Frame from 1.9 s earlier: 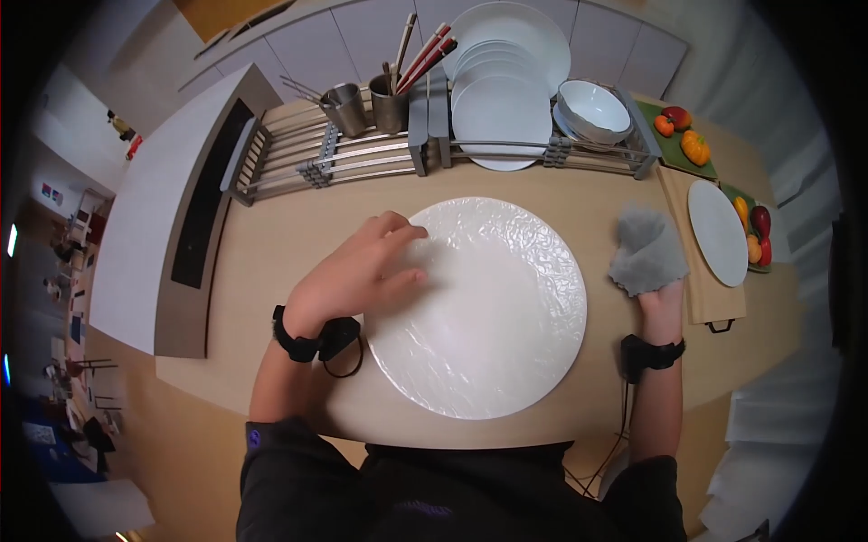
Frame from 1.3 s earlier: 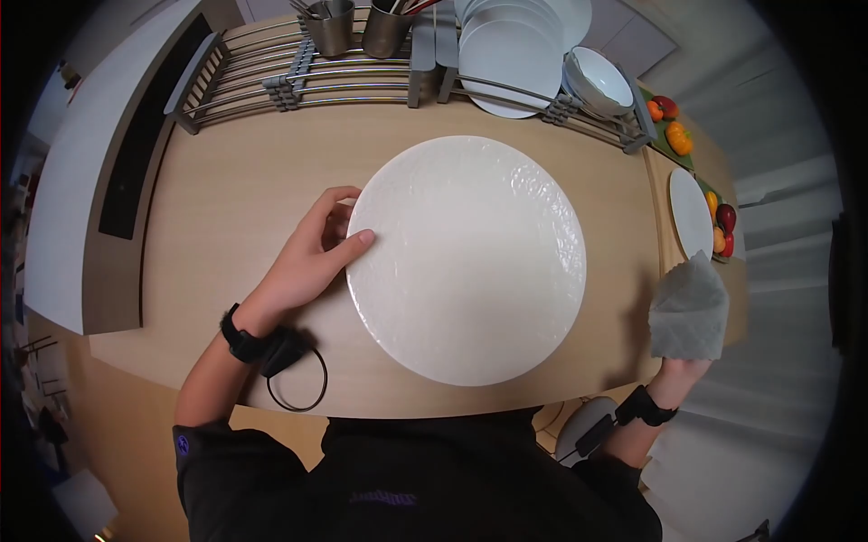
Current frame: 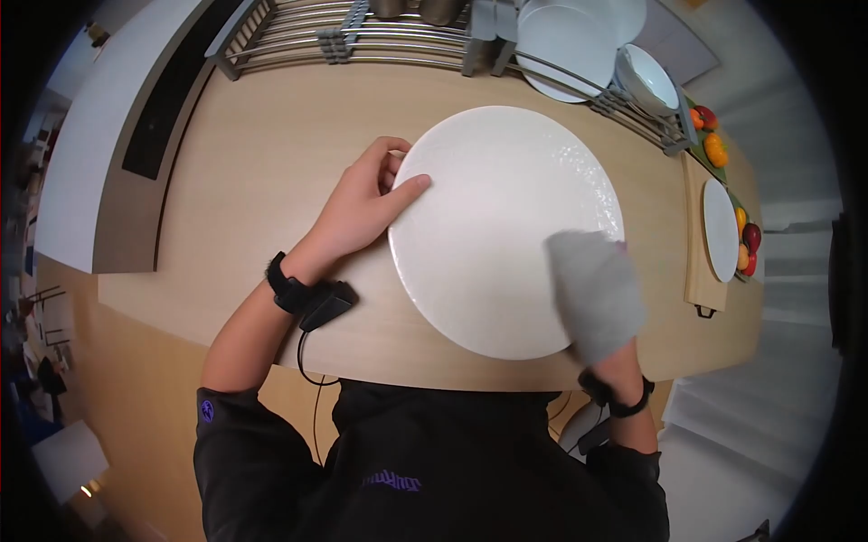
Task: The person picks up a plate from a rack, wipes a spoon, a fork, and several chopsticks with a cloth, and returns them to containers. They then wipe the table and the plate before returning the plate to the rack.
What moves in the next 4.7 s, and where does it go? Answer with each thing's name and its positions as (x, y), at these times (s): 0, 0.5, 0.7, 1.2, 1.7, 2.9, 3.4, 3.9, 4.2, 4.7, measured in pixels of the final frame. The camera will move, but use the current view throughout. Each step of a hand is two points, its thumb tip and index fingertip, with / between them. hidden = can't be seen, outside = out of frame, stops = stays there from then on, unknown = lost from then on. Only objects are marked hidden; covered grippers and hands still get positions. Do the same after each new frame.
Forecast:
purple and gray cloth: (595, 291) (465, 254) (458, 209) (543, 155) (553, 305) (487, 212) (498, 212) stops
bunch of chopsticks: outside outside outside outside outside (410, 60) (429, 60) (439, 57) (440, 55) (429, 26)
steel chopstick cup: (441, 9) (441, 9) (441, 9) (441, 9) (441, 9) (431, 4) (425, 1) (427, 4) (429, 7) outside
left hand: (426, 179)/(416, 157) (412, 169)/(422, 143) (398, 159)/(418, 139) (414, 189)/(409, 154) (414, 185)/(409, 154) (372, 26)/(416, 38) (402, 30)/(447, 43) (411, 31)/(450, 42) (414, 30)/(452, 41) (433, 15)/(449, 25)
right hand: (580, 312)/(590, 272) (438, 333)/(434, 274) (429, 278)/(430, 222) (531, 200)/(530, 141) (548, 381)/(532, 337) (508, 239)/(490, 185) (529, 77)/(506, 46) outside (423, 10)/(394, 8) (438, 5)/outside

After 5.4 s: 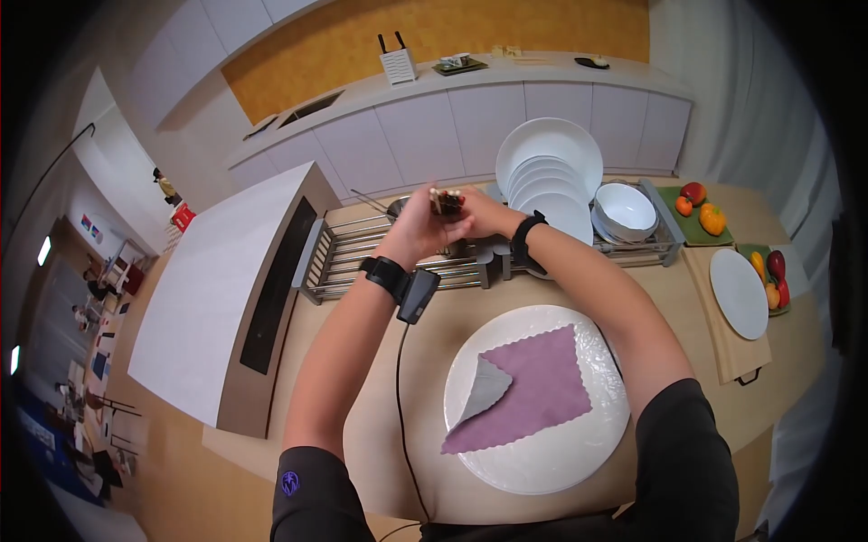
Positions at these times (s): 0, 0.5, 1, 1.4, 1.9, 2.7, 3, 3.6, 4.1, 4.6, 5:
purple and gray cloth: (525, 389) (525, 389) (525, 389) (525, 389) (525, 389) (516, 390) (500, 391) (579, 436) (598, 410) (533, 382) (498, 439)
bunch of chopsticks: (446, 203) (446, 190) (463, 176) (463, 170) (463, 171) (458, 176) stops
steel chopstick cup: (452, 234) (453, 230) (446, 221) stops
left hand: (434, 181)/(459, 200) (420, 161)/(459, 186) (437, 205)/(423, 214) (439, 219)/(431, 230) (437, 213)/(425, 226) (448, 370)/(446, 378) (443, 389)/(445, 388) (445, 389)/(438, 390) (454, 393)/(434, 391) (456, 390)/(439, 392) (433, 374)/(434, 373)
right hand: (448, 228)/(435, 206) (447, 218)/(437, 191) (438, 185)/(447, 188) (438, 181)/(449, 186) (448, 203)/(465, 181) (506, 421)/(507, 403) (467, 410)/(443, 385) (556, 502)/(539, 455) (578, 428)/(587, 372) (498, 413)/(487, 358) (496, 490)/(480, 425)

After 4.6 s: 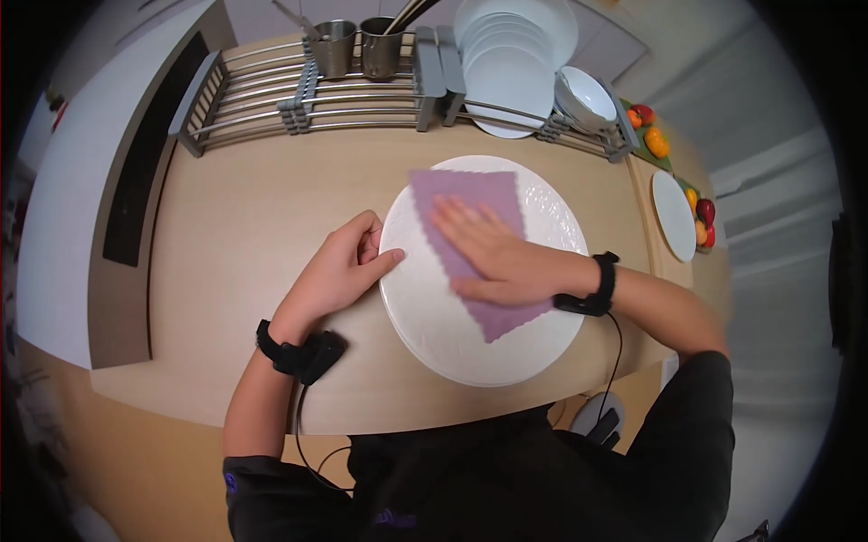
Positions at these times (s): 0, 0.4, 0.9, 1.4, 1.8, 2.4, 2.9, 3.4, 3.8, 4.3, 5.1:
large white textured plate: (484, 271) (519, 270) (499, 271) (508, 268) (504, 271) (487, 273) stops
purple and gray cloth: (480, 248) (455, 319) (429, 285) (536, 257) (522, 323) (407, 269) (530, 265) (441, 334) (417, 246) (531, 243) (413, 288)
left hand: (401, 253)/(376, 256) (389, 225)/(386, 225) (460, 305)/(437, 229) (579, 278)/(585, 210) (570, 390)/(581, 324) (442, 280)/(421, 207) (569, 298)/(573, 237) (490, 384)/(496, 317) (449, 257)/(439, 182) (574, 266)/(575, 207) (453, 321)/(424, 236)
right hand: (456, 284)/(440, 212) (490, 391)/(456, 302) (580, 243)/(569, 213) (586, 241)/(565, 225) (583, 246)/(568, 215) (584, 252)/(570, 212) (577, 253)/(565, 216) (585, 249)/(570, 213) (584, 254)/(572, 214) (580, 257)/(566, 222) (581, 249)/(569, 212)

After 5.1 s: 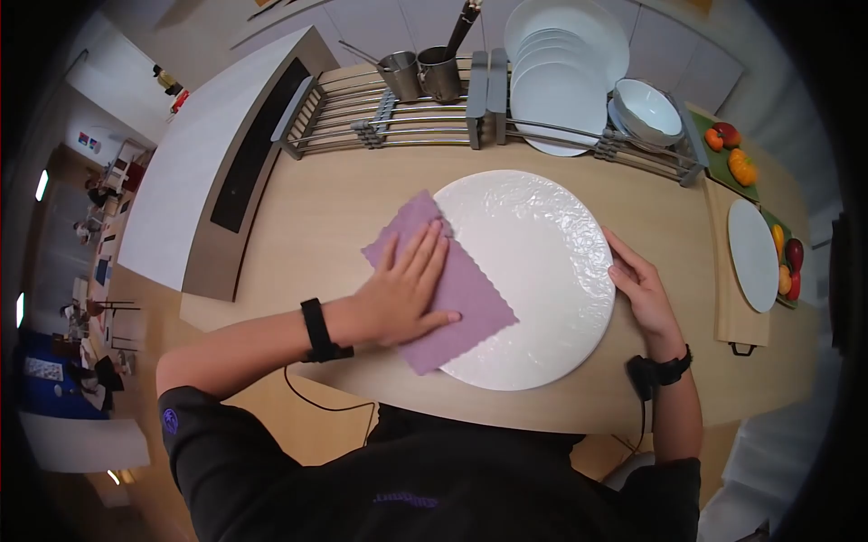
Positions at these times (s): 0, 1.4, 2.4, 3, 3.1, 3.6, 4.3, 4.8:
large white textured plate: (506, 279) (508, 278) (504, 276) (520, 265) (522, 263) (489, 174) (371, 40) (363, 39)
purple and gray cloth: (435, 283) (427, 283) (331, 261) stops
left hand: (455, 316)/(440, 238) (441, 316)/(447, 254) (411, 246)/(396, 236) (424, 248)/(406, 235) (423, 245)/(406, 236) (360, 156)/(356, 150) (288, 60)/(284, 62) (292, 63)/(291, 65)
right hand: (610, 270)/(603, 230) (610, 269)/(604, 230) (587, 273)/(601, 244) (606, 256)/(612, 247) (609, 252)/(615, 246) (616, 174)/(618, 152) (451, 15)/(464, 0) (437, 11)/outside

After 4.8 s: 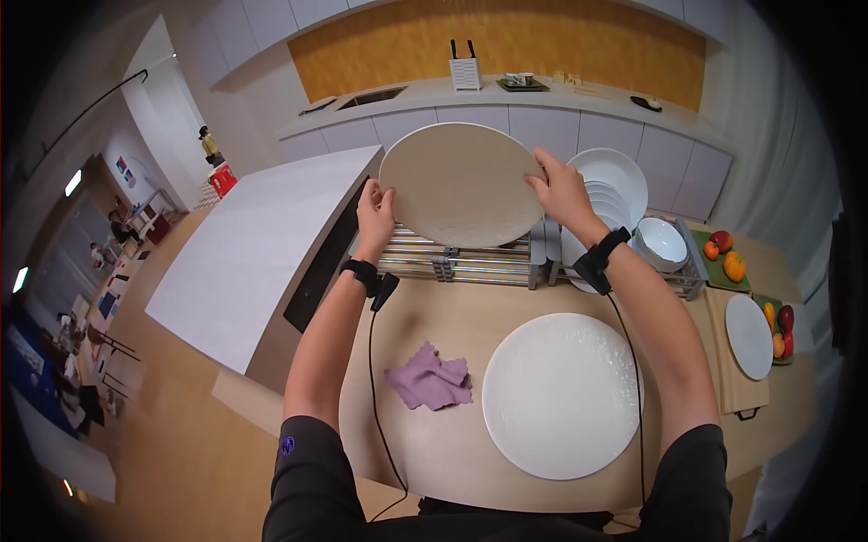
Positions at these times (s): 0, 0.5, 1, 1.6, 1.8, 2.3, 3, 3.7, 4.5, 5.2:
purple and gray cloth: (430, 378) (430, 378) (430, 378) (430, 378) (430, 378) (430, 378) (445, 369) (446, 370) (543, 355) (533, 393)
left hand: (391, 190)/(389, 190) (400, 203)/(399, 202) (402, 198)/(398, 197) (406, 195)/(399, 190) (407, 195)/(398, 188) (412, 196)/(400, 187) (425, 364)/(427, 343) (402, 377)/(411, 368) (543, 407)/(541, 396) (547, 418)/(546, 364)
right hand: (529, 176)/(536, 163) (527, 194)/(535, 180) (526, 190)/(533, 177) (529, 181)/(538, 168) (531, 183)/(534, 169) (525, 181)/(531, 165) (613, 335)/(613, 323) (650, 378)/(645, 369) (641, 388)/(636, 381) (642, 384)/(646, 384)

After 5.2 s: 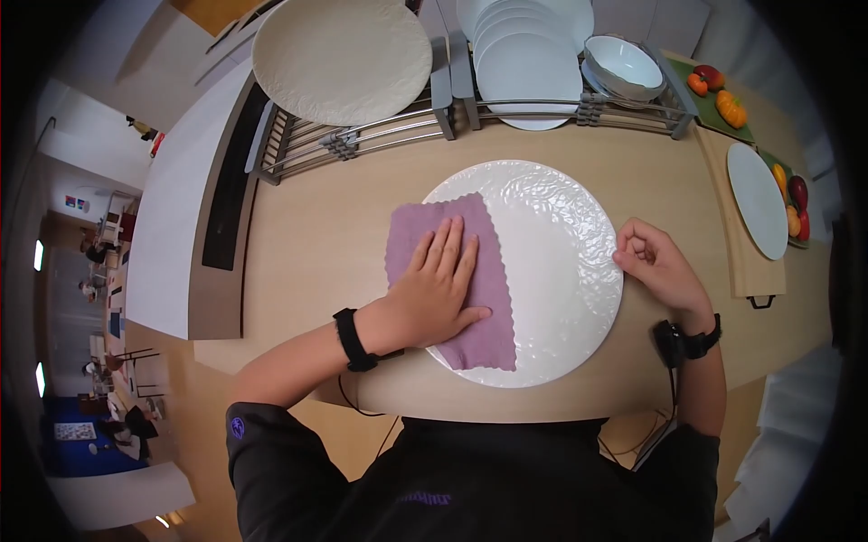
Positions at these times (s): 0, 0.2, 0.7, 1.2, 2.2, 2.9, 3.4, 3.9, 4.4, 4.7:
purple and gray cloth: (453, 280) (494, 270) (570, 249) (569, 311) (444, 311) (575, 303) (512, 227) (452, 297) (573, 318) (580, 281)
left hand: (487, 308)/(472, 235) (532, 304)/(520, 224) (609, 284)/(600, 203) (600, 363)/(611, 285) (454, 351)/(439, 274) (605, 341)/(615, 262) (534, 239)/(526, 164) (461, 329)/(451, 253) (604, 362)/(616, 279) (613, 315)/(614, 228)
right hand: (616, 256)/(622, 257) (613, 247)/(620, 244) (617, 244)/(610, 227) (618, 225)/(611, 228) (610, 238)/(601, 224) (627, 219)/(610, 217) (621, 223)/(603, 219) (615, 229)/(601, 217) (615, 227)/(605, 215) (631, 217)/(613, 222)

